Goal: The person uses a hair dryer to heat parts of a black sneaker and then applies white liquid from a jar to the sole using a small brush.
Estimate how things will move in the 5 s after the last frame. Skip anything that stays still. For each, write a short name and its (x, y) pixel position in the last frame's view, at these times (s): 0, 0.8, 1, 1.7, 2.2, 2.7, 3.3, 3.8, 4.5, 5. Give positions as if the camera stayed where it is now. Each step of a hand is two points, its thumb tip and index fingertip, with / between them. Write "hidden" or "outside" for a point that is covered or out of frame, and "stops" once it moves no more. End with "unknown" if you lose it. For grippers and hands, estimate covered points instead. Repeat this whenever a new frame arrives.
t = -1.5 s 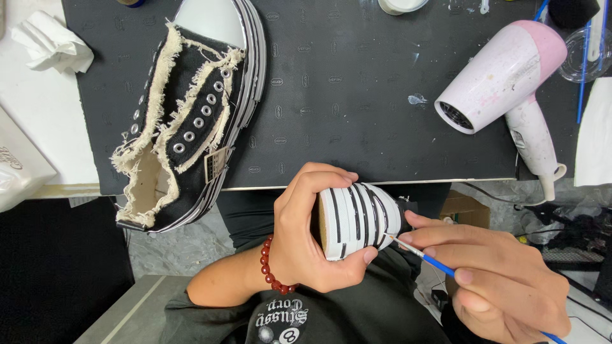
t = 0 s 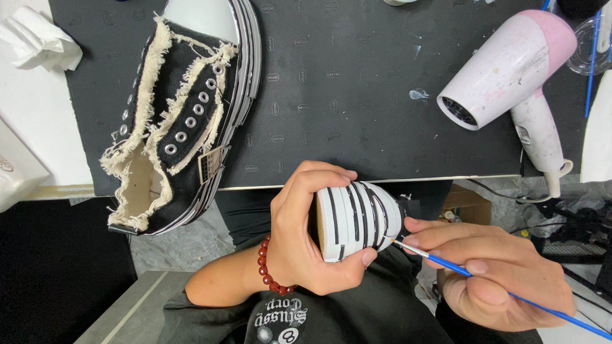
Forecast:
small blue paintbrush: (478, 279) (481, 282) (476, 284) (483, 277) (478, 278) (479, 286) (476, 285) (478, 281) (467, 284) (456, 288)
right hand: (478, 288)/(477, 250) (481, 290)/(476, 251) (482, 298)/(470, 258) (479, 279)/(486, 246) (479, 286)/(481, 246) (475, 294)/(477, 259) (479, 295)/(473, 260) (471, 290)/(475, 254) (467, 297)/(472, 266) (463, 315)/(468, 269)

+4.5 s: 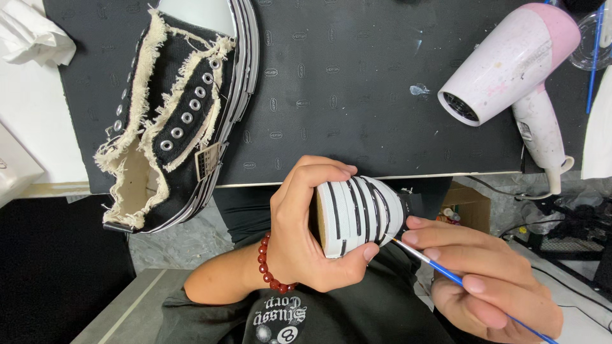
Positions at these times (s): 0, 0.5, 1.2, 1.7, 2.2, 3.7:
small blue paintbrush: (469, 287) (457, 290) (449, 289) (445, 291) (469, 290) (489, 285)
right hand: (469, 299)/(475, 268) (465, 318)/(470, 271) (463, 322)/(465, 272) (451, 320)/(457, 276) (432, 283)/(467, 264) (526, 312)/(505, 259)

